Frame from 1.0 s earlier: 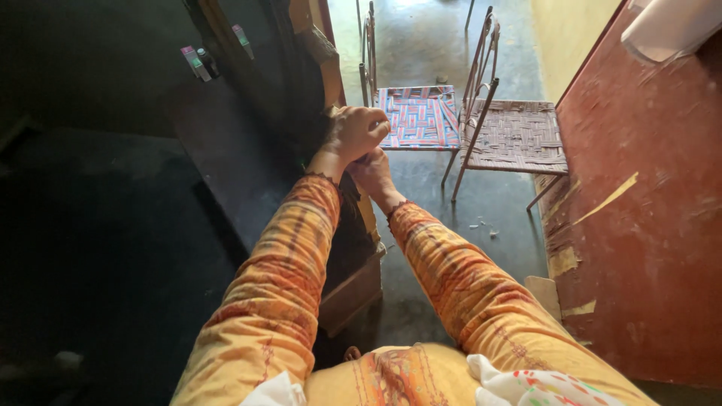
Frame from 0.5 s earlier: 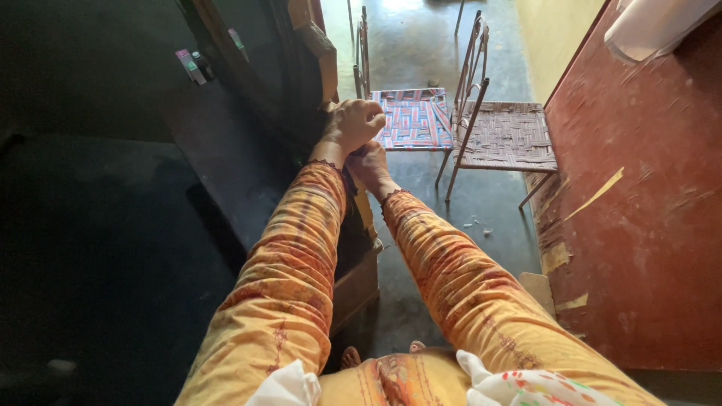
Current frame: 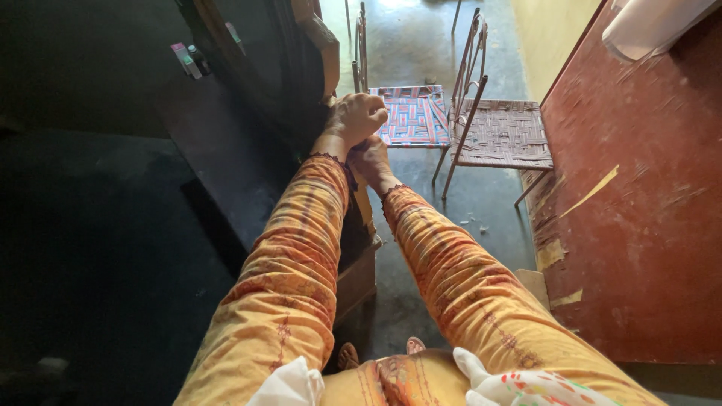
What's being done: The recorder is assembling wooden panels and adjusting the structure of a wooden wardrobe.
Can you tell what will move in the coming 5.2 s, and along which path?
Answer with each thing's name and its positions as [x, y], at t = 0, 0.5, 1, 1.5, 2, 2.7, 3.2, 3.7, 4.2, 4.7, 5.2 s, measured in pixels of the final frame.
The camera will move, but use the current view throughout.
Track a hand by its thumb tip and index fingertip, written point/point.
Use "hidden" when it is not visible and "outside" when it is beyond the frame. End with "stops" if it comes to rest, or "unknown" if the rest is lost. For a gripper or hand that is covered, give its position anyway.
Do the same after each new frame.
dark wooden dressing table with mirror: [266, 138] [266, 136] [267, 136] [267, 135] [264, 136] [249, 159] [253, 176] [246, 180] [167, 163] stops
left hand: [384, 110]/[383, 110] [384, 110]/[383, 110] [386, 108]/[385, 108] [383, 107]/[383, 108] [377, 121]/[373, 122] [352, 161]/[348, 159] [351, 190]/[358, 172] outside outside outside outside
right hand: [345, 148]/[345, 147] [345, 146]/[348, 145] [347, 144]/[348, 143] [345, 145]/[347, 144] [338, 152]/[340, 152] [306, 196]/[316, 193] [322, 200]/[325, 197] [313, 183]/[330, 175] [141, 265]/[154, 237] outside outside

